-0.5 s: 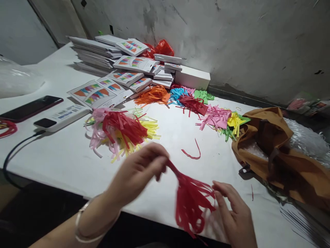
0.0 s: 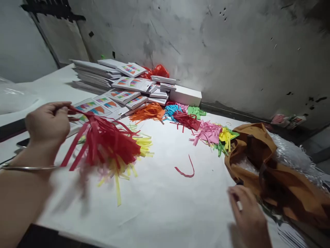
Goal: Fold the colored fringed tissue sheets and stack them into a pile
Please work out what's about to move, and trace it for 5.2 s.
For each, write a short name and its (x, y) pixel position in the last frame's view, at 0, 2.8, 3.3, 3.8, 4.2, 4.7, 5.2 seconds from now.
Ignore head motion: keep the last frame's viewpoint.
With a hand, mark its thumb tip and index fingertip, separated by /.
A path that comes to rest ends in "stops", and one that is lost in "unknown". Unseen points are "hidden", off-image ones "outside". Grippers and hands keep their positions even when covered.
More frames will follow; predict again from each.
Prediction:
dark red fringed tissue stack: (187, 121) hidden (198, 120) stops
left hand: (72, 103)/(70, 102) (180, 137)/(180, 137) (178, 120)/(177, 118) (174, 123)/(175, 126) stops

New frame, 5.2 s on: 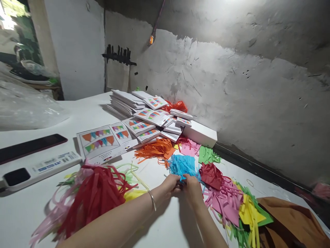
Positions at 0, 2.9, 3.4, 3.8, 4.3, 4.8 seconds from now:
dark red fringed tissue stack: (211, 176) (211, 176) (213, 173) (202, 169) stops
blue fringed tissue stack: (183, 166) (189, 157) (181, 154) stops
left hand: (183, 174)/(183, 175) (188, 163)/(188, 159) (214, 171)/(215, 168) (204, 187)/(205, 183) outside outside

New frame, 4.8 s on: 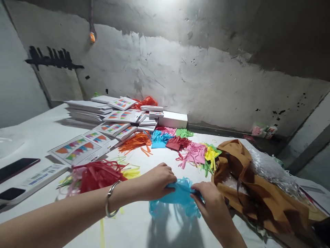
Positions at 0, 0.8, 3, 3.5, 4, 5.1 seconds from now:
blue fringed tissue sheet: (178, 195) (176, 231) (181, 211) (196, 191) (175, 213) (179, 217)
left hand: (173, 191)/(168, 190) (164, 224)/(160, 223) (174, 237)/(184, 218) (175, 198)/(177, 194) (140, 203)/(160, 189) (168, 239)/(176, 233)
right hand: (193, 193)/(189, 190) (187, 221)/(185, 224) unknown

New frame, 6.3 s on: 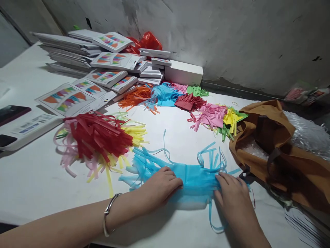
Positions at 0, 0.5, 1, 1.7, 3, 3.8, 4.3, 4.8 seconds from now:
blue fringed tissue sheet: (194, 179) (195, 179) (188, 175) (188, 174) (187, 175) (185, 176) (188, 175) (184, 174)
left hand: (177, 185)/(178, 192) (179, 183)/(180, 189) (175, 169)/(177, 168) (178, 178)/(176, 182) (181, 178)/(178, 177) (177, 180)/(174, 182) (177, 173)/(175, 176) (179, 177)/(177, 178)
right hand: (220, 186)/(213, 177) (229, 193)/(227, 176) (198, 172)/(200, 181) (197, 176)/(194, 170) (192, 177)/(190, 184) (195, 180)/(192, 184) (199, 169)/(199, 174) (189, 176)/(185, 180)

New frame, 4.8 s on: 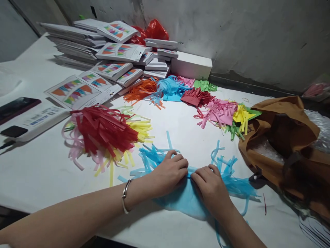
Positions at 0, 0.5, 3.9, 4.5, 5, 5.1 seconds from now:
left hand: (184, 175)/(183, 177) (183, 172)/(183, 175) (299, 153)/(294, 148) (310, 177)/(289, 170) outside/(241, 245) outside/(224, 243)
right hand: (196, 176)/(190, 179) (203, 176)/(200, 181) unknown

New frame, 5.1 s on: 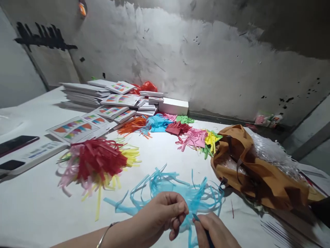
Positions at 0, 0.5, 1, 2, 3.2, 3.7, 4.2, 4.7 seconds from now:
blue fringed tissue sheet: hidden (183, 222) (182, 224) (156, 210) (106, 157) stops
blue fringed tissue sheet: (175, 191) (175, 191) (175, 191) (175, 191) (172, 206) (173, 203) (170, 211) (167, 210)
left hand: (189, 204)/(184, 215) (174, 207)/(167, 223) (171, 211)/(168, 226) (108, 180)/(115, 179) (158, 202)/(158, 206) (163, 206)/(168, 198) (157, 206)/(157, 214) (160, 207)/(157, 209)

